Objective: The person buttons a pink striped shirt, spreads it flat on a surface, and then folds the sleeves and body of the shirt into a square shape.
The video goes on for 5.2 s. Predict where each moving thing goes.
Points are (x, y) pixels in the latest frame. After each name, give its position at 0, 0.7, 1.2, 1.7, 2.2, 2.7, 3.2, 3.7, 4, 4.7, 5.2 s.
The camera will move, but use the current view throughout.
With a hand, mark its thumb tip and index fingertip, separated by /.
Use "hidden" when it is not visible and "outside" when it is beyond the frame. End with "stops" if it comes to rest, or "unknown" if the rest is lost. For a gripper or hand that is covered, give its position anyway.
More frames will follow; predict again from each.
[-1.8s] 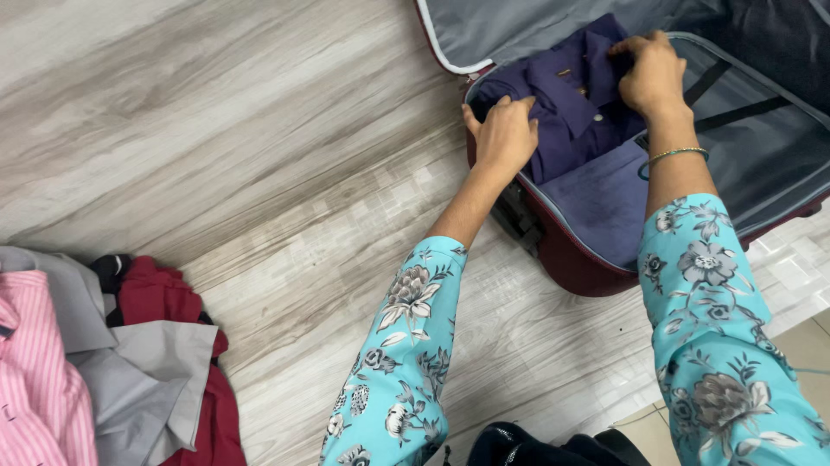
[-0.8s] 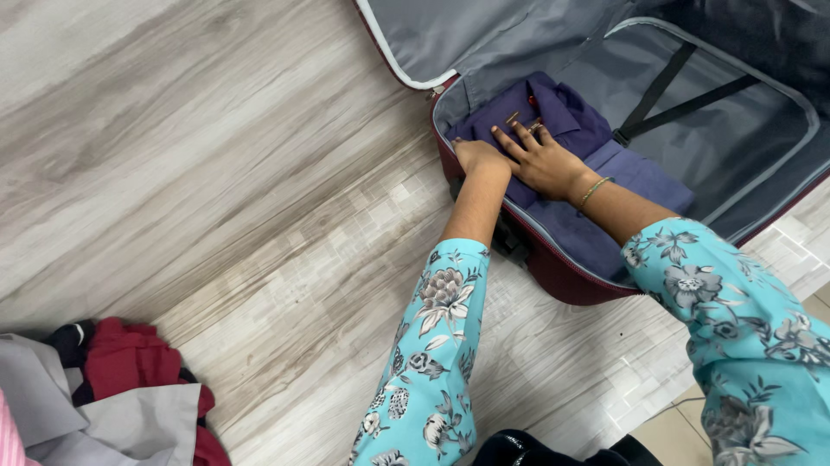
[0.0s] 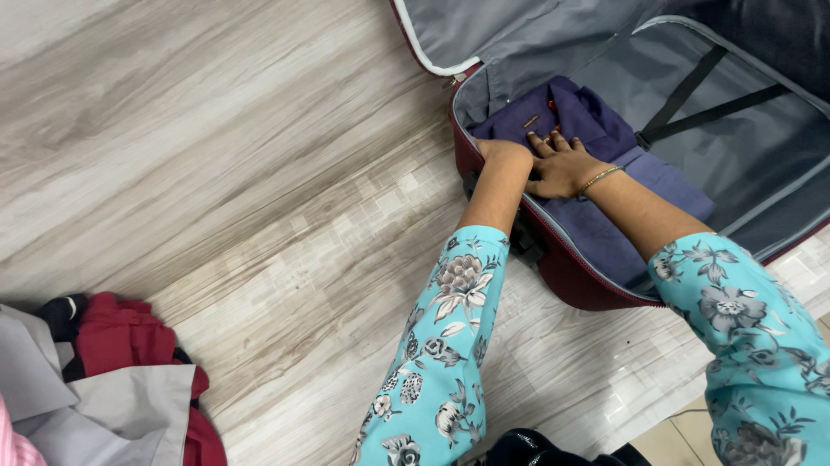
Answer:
folded dark purple shirt: (555, 126) (544, 132) (543, 133) (554, 134) (451, 207) stops
pink striped shirt: (10, 443) (10, 443) (10, 443) (10, 443) (10, 443) (10, 443) outside outside (314, 449) (345, 414) (310, 361)
left hand: (515, 168)/(502, 154) (543, 205)/(509, 173) (515, 207)/(514, 194) (543, 150)/(545, 136) (387, 338)/(389, 333) (311, 390)/(308, 386) outside (248, 465)/(222, 434) outside/(445, 427) (115, 386)/(148, 362) (213, 339)/(163, 308)
right hand: (520, 185)/(520, 154) (610, 140)/(590, 112) (594, 123)/(597, 103) (514, 178)/(521, 145) (472, 143)/(474, 129) (302, 381)/(291, 360) (305, 402)/(294, 373) (308, 401)/(303, 379) (377, 313)/(365, 300) (510, 286)/(493, 271) (384, 249)/(387, 223)

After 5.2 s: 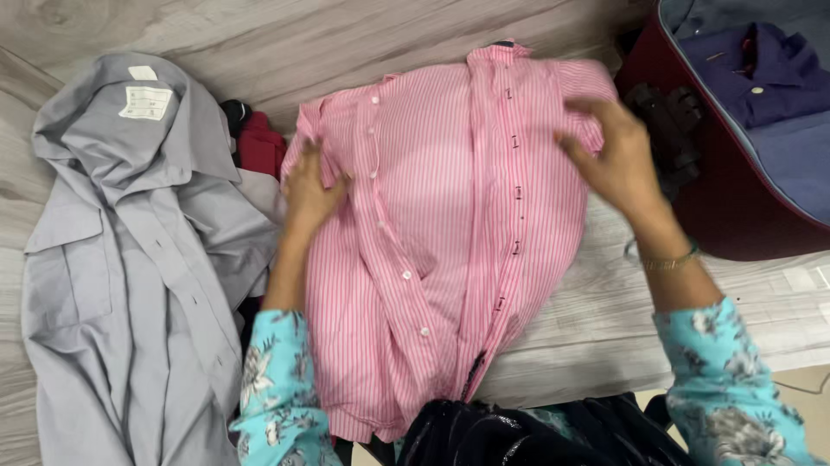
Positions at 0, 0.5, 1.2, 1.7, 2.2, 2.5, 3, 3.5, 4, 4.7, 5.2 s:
pink striped shirt: (434, 227) (436, 229) (490, 287) (480, 275) (493, 300) (496, 298) (495, 299) (499, 302) (504, 306) (499, 306) (497, 305)
left hand: (348, 178)/(314, 134) (407, 274)/(385, 242) (435, 419)/(435, 396) (419, 241)/(400, 211) (414, 307)/(406, 282) (456, 223)/(471, 209) (386, 213)/(394, 213) (480, 238)/(465, 234) (482, 234)/(474, 238) (480, 242)/(477, 239) (476, 240)/(474, 236)
right hand: (557, 138)/(574, 110) (492, 321)/(516, 266) (654, 345)/(662, 344) (535, 205)/(554, 172) (554, 273)/(572, 241) (536, 185)/(547, 157) (571, 165)/(577, 161) (531, 193)/(532, 185) (497, 236)/(498, 234) (490, 241)/(495, 238) (490, 242)/(490, 234)

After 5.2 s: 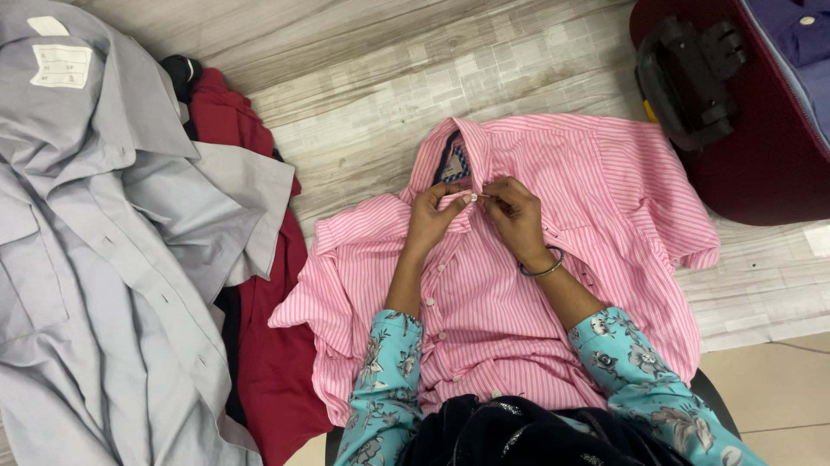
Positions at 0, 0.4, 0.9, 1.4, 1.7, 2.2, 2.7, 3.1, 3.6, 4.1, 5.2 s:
pink striped shirt: (493, 272) (491, 272) (491, 268) (491, 265) (492, 269) (499, 267) (500, 272) (496, 263) (497, 254) stops
left hand: (468, 198)/(466, 194) (465, 198)/(467, 196) (475, 198)/(493, 166) (487, 196)/(489, 175) (470, 178)/(476, 173) (473, 209)/(462, 204) (455, 178)/(449, 174) (460, 167)/(445, 157) (466, 167)/(467, 157) (460, 184)/(456, 178) (483, 186)/(488, 160)
right hand: (483, 201)/(483, 191) (476, 207)/(480, 194) (484, 192)/(483, 182) (498, 187)/(491, 180) (488, 188)/(485, 177) (516, 190)/(518, 185) (506, 161)/(507, 164) (502, 90)/(495, 90) (476, 146)/(474, 134) (477, 186)/(473, 173) (495, 181)/(490, 169)

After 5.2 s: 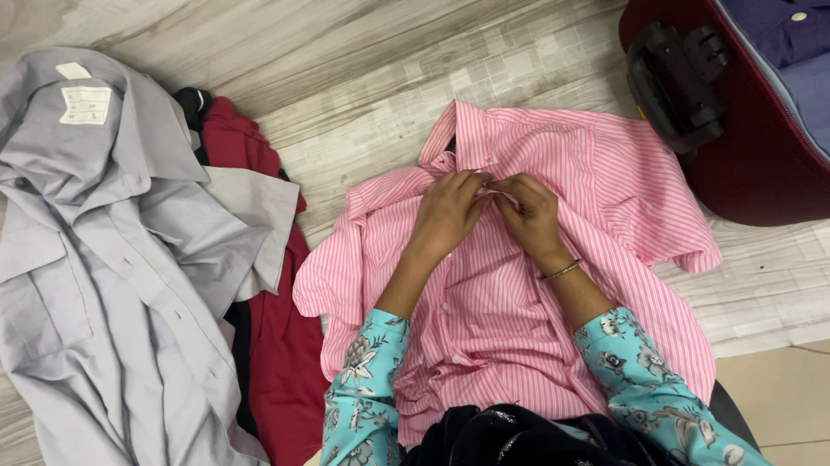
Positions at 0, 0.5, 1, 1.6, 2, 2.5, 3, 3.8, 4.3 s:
pink striped shirt: (499, 265) (496, 270) (498, 266) (497, 273) (478, 265) (471, 262) stops
left hand: (485, 201)/(488, 177) (469, 179)/(469, 168) (453, 216)/(430, 211) (436, 199)/(437, 187) (429, 215)/(415, 193) (441, 199)/(431, 186) (442, 203)/(432, 191) (441, 204)/(413, 179) (451, 207)/(449, 177)
right hand: (497, 196)/(491, 184) (495, 195)/(492, 185) (495, 206)/(499, 192) (471, 170)/(471, 170) (451, 187)/(447, 181) (454, 194)/(453, 182) (455, 203)/(452, 189) (450, 210)/(453, 195) (457, 214)/(450, 195)

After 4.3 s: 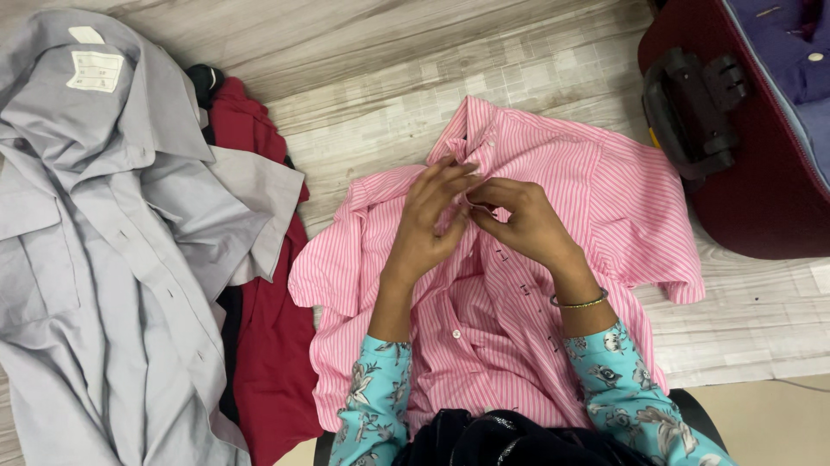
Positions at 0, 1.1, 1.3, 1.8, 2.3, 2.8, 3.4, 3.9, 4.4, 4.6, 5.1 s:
pink striped shirt: (485, 265) (495, 267) (498, 269) (503, 270) (516, 270) (525, 237) (531, 217) (530, 218) (531, 213) stops
left hand: (469, 208)/(472, 178) (470, 253)/(460, 250) (498, 260)/(485, 243) (491, 241)/(475, 234) (474, 184)/(458, 162) (502, 136)/(499, 130) (481, 162)/(477, 156) (484, 164)/(475, 160) (486, 165)/(480, 151) (490, 160)/(480, 139) (501, 165)/(499, 137)
right hand: (474, 216)/(469, 197) (518, 268)/(535, 256) (517, 254)/(528, 254) (539, 240)/(529, 221) (582, 131)/(572, 112) (512, 122)/(520, 112) (498, 155)/(493, 142) (499, 163)/(492, 145) (499, 167)/(497, 149) (501, 166)/(497, 149) (511, 154)/(509, 142)

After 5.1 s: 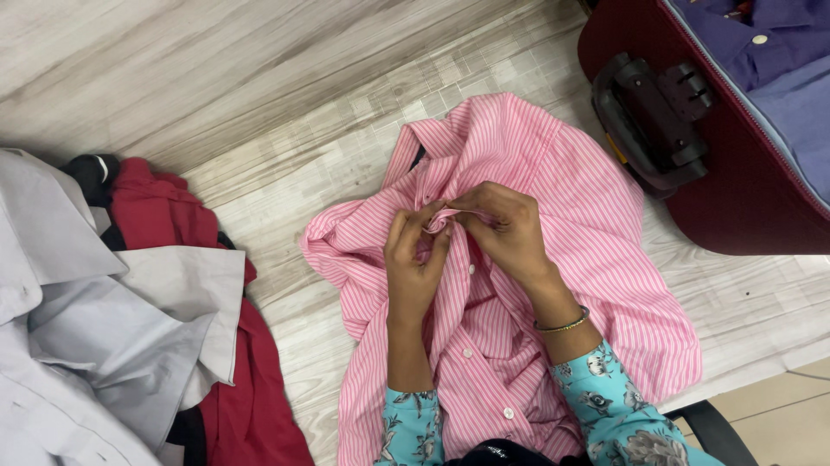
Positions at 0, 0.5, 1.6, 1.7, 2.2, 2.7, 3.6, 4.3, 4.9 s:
left hand: (448, 230)/(440, 201) (451, 232)/(444, 208) (481, 257)/(455, 253) (491, 265)/(467, 253) (458, 247)/(446, 238) (473, 247)/(452, 226) (458, 252)/(459, 235) (457, 245)/(452, 235) (463, 240)/(448, 236)
right hand: (457, 216)/(452, 204) (458, 223)/(457, 212) (498, 183)/(483, 176) (495, 185)/(480, 180) (514, 167)/(502, 160) (472, 238)/(456, 203) (479, 254)/(488, 242) (477, 252)/(476, 236) (476, 247)/(471, 231)

